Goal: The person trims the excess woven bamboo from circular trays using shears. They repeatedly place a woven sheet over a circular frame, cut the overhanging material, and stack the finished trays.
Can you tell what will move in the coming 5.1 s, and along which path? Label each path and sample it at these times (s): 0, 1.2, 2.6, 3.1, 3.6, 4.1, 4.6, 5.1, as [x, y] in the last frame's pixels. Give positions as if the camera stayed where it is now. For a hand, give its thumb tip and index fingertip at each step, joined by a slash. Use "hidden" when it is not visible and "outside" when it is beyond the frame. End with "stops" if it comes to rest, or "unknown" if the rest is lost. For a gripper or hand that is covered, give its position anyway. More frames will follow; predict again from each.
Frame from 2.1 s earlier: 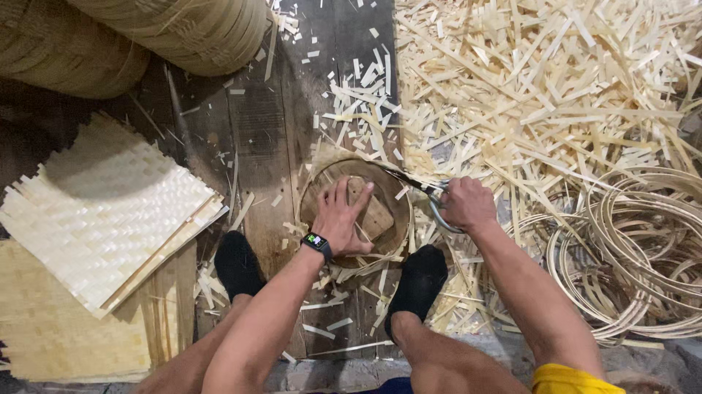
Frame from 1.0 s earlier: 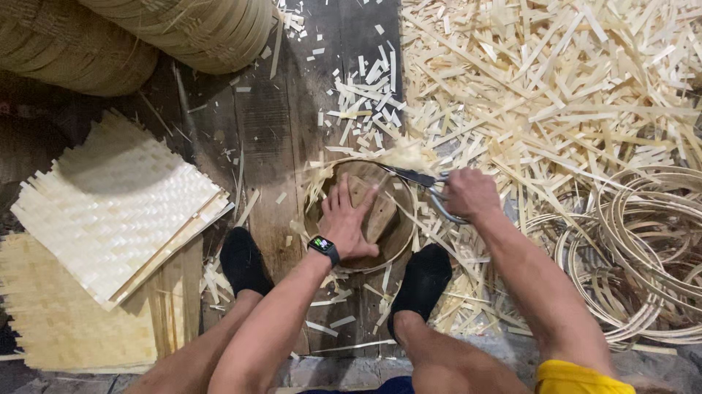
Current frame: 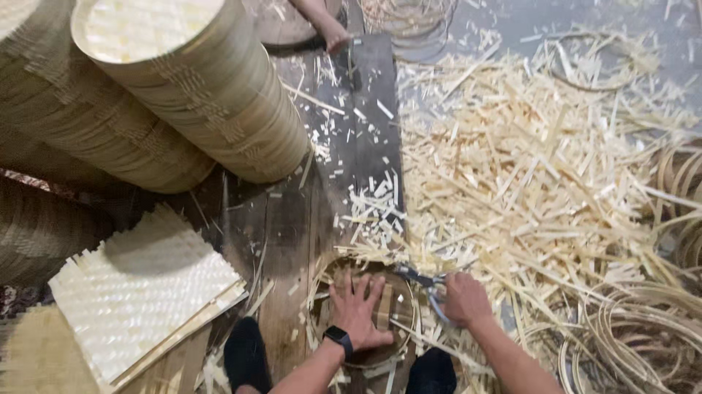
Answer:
metal shears: [428, 283] [443, 286] [418, 281] [496, 261] [493, 262] [471, 298] [482, 271] [515, 287]
round woven bamboo tray: [362, 320] [362, 309] [366, 318] [367, 317] [369, 315] [384, 309] [385, 313] [393, 312]
round wooden mold with block base: [366, 317] [368, 307] [370, 321] [368, 320] [372, 316] [386, 307] [385, 315] [392, 318]
left hand: [391, 342]/[380, 278] [381, 341]/[364, 268] [374, 357]/[390, 298] [385, 293]/[374, 263] [391, 351]/[382, 282] [409, 332]/[391, 277] [385, 281]/[370, 258] [402, 261]/[395, 257]
right hand: [430, 295]/[450, 284] [439, 288]/[447, 281] [437, 288]/[441, 281] [477, 283]/[515, 276] [484, 303]/[510, 291] [463, 319]/[478, 321] [475, 294]/[497, 291] [436, 296]/[439, 296]

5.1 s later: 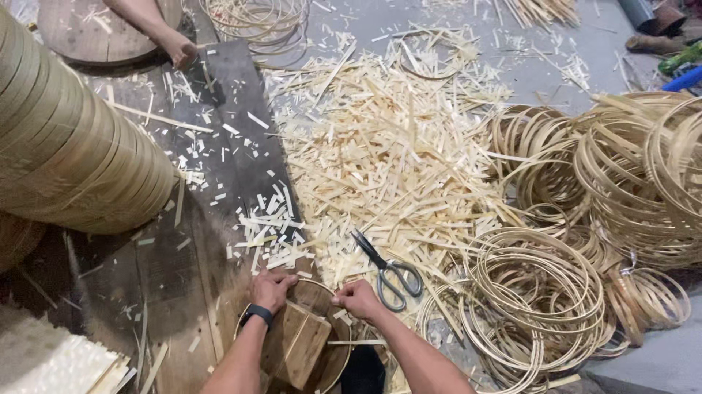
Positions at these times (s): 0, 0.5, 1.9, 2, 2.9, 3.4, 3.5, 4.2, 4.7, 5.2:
round woven bamboo tray: [296, 334] [285, 335] [270, 314] [267, 315] [264, 290] [247, 304] [231, 305] [244, 287] [251, 293] [32, 34]
round wooden mold with block base: [296, 340] [285, 338] [268, 311] [267, 312] [282, 298] [287, 313] [277, 322] [311, 302] [282, 295] [253, 288]
left hand: [293, 278]/[286, 277] [239, 311]/[231, 316] [279, 345]/[282, 342] [270, 347]/[271, 343] [250, 302]/[241, 277] [209, 303]/[211, 289] [191, 305]/[193, 294] [201, 344]/[208, 335] [246, 364]/[256, 338] [33, 136]/[45, 148]
right hand: [332, 301]/[336, 300] [333, 309]/[335, 310] [321, 327]/[319, 325] [318, 327]/[318, 322] [264, 316]/[290, 283] [277, 338]/[285, 296] [288, 340]/[279, 312] [314, 325]/[313, 317] [321, 347]/[323, 346] [318, 343]/[319, 340]

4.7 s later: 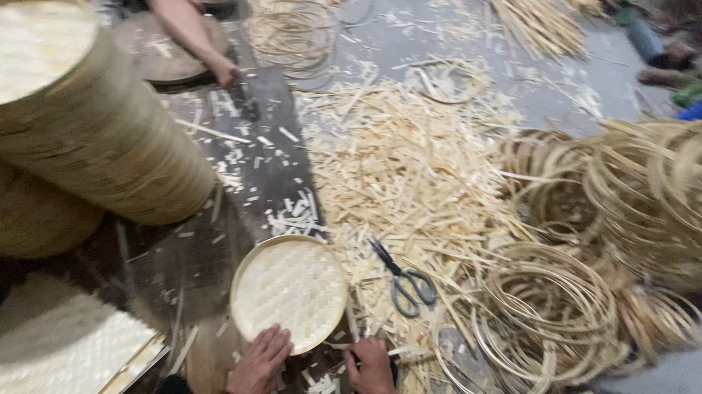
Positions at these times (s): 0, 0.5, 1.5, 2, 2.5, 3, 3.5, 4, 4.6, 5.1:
round woven bamboo tray: [288, 294] [166, 70] outside hidden hidden hidden hidden hidden hidden hidden
round wooden mold with block base: [316, 300] [290, 290] [290, 290] [290, 290] [290, 290] [290, 290] hidden hidden hidden hidden
square woven bamboo sheet: [66, 341] [66, 341] [66, 341] outside outside [98, 340] [298, 291] [290, 308] [281, 312] [288, 303]
thin bamboo hoop: hidden hidden hidden hidden hidden hidden hidden hidden [556, 291] [357, 273]
left hand: [279, 361]/[291, 337] [153, 143]/[157, 153] [71, 192]/[44, 149] outside outside [132, 365]/[117, 373] [257, 324]/[236, 314] [236, 332]/[230, 341] [233, 336]/[215, 341] [271, 280]/[290, 285]
right hand: [349, 353]/[351, 352] [345, 350]/[347, 348] [344, 358]/[343, 354] [343, 361]/[345, 358] [341, 360]/[345, 359] [339, 350]/[339, 342] [344, 298]/[347, 294] [342, 310]/[351, 311] [547, 324]/[551, 318] [419, 350]/[403, 347]

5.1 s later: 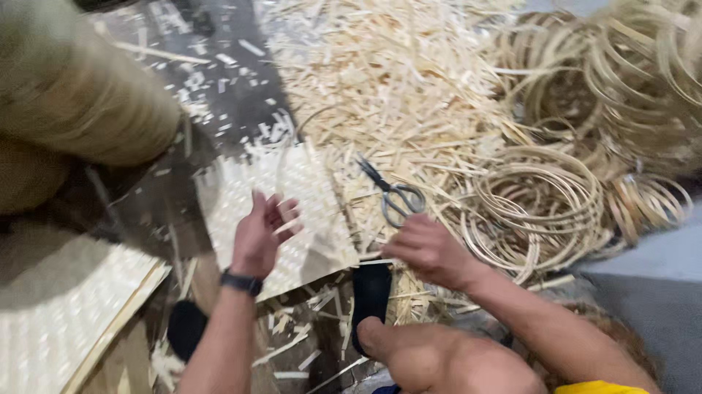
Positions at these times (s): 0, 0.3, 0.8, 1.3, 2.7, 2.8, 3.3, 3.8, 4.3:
thin bamboo hoop: [342, 181] [305, 212] [299, 234] [291, 209] [284, 224] [284, 224] [282, 228] [283, 226] [288, 227]
left hand: [253, 198]/[275, 201] [219, 208]/[237, 212] [215, 213]/[220, 234] [204, 222]/[218, 237] [234, 244]/[229, 243] [235, 245]/[230, 243] [233, 244]/[227, 244] [261, 182]/[261, 179] [266, 178]/[267, 176]
right hand: [410, 249]/[394, 247] [368, 174]/[371, 166] [346, 155]/[367, 179] [358, 154]/[366, 183] [330, 201]/[334, 194] [330, 202]/[335, 194] [322, 208]/[328, 197] [297, 280]/[269, 245] [277, 269]/[269, 238]

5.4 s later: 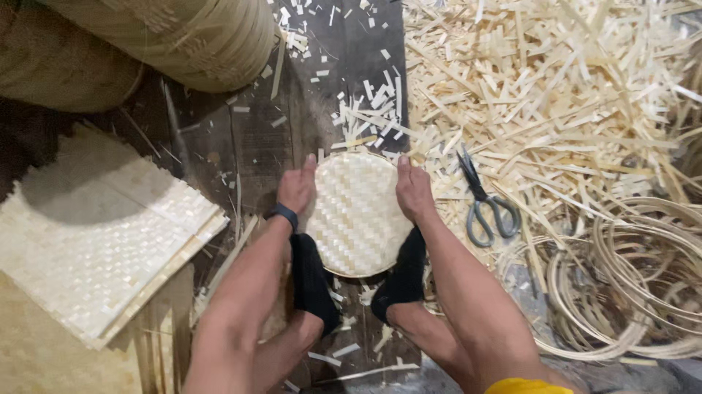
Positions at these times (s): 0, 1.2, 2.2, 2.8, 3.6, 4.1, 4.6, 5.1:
metal shears: [483, 200] [484, 218] [666, 64] [543, 260] [440, 233] [436, 222] [451, 207] [446, 199]
round wooden mold with block base: hidden [361, 213] [365, 209] [367, 198] [353, 224] [377, 219] stops
square woven bamboo sheet: [355, 213] [360, 213] [363, 204] [366, 197] [349, 227] [376, 217] stops
thin bamboo hoop: [355, 216] [360, 214] [364, 207] [367, 200] [352, 226] [377, 220] stops
heap of bamboo offcuts: [543, 98] [543, 98] outside [630, 11] [630, 11] [630, 11] [630, 11] hidden
left hand: [311, 158]/[307, 184] [393, 241]/[345, 182] [393, 247]/[361, 183] [384, 243]/[379, 169] [392, 233]/[336, 201] [412, 242]/[384, 188] [406, 254]/[398, 194] [391, 266]/[407, 208]
right hand: [404, 162]/[402, 179] [485, 251]/[487, 244] [672, 73]/outside [533, 266]/[553, 280] [438, 247]/[455, 229] [445, 228]/[465, 225] [454, 213]/[474, 211] [450, 211]/[471, 200]

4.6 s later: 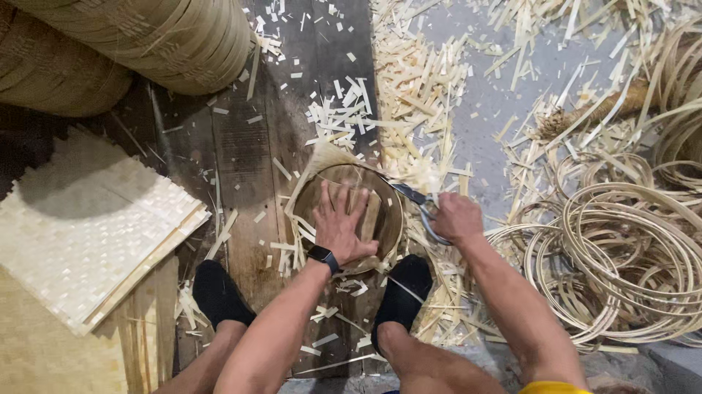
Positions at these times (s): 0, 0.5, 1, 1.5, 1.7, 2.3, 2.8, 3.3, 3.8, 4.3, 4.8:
metal shears: [422, 202] [418, 195] [408, 199] [402, 201] [409, 203] [402, 194] [407, 195] [407, 202] [403, 203] [381, 201] [379, 203]
round wooden mold with block base: [349, 214] [348, 218] [348, 219] [342, 221] [345, 220] [345, 227] [344, 229] [337, 234] stops
square woven bamboo sheet: [347, 211] [348, 215] [348, 217] [342, 220] [343, 220] [344, 227] [341, 228] [337, 234] [331, 234] stops
thin bamboo hoop: [348, 216] [348, 219] [347, 220] [342, 221] [343, 221] [344, 228] [342, 229] [337, 234] [331, 235] stops
left hand: [375, 247]/[365, 188] [361, 258]/[374, 202] [381, 231]/[339, 182] [376, 244]/[347, 187] [375, 245]/[348, 190] [361, 270]/[367, 205] [359, 261]/[331, 197] [337, 272]/[347, 204] [363, 252]/[300, 209] [342, 273]/[321, 202] [364, 254]/[320, 200]
right hand: [422, 207]/[442, 205] [419, 205]/[440, 194] [413, 211]/[437, 190] [408, 213]/[428, 201] [413, 213]/[432, 209] [412, 207]/[428, 205] [412, 205]/[431, 202] [408, 208]/[422, 192] [402, 208]/[422, 195] [392, 205]/[409, 191] [396, 207]/[410, 190]

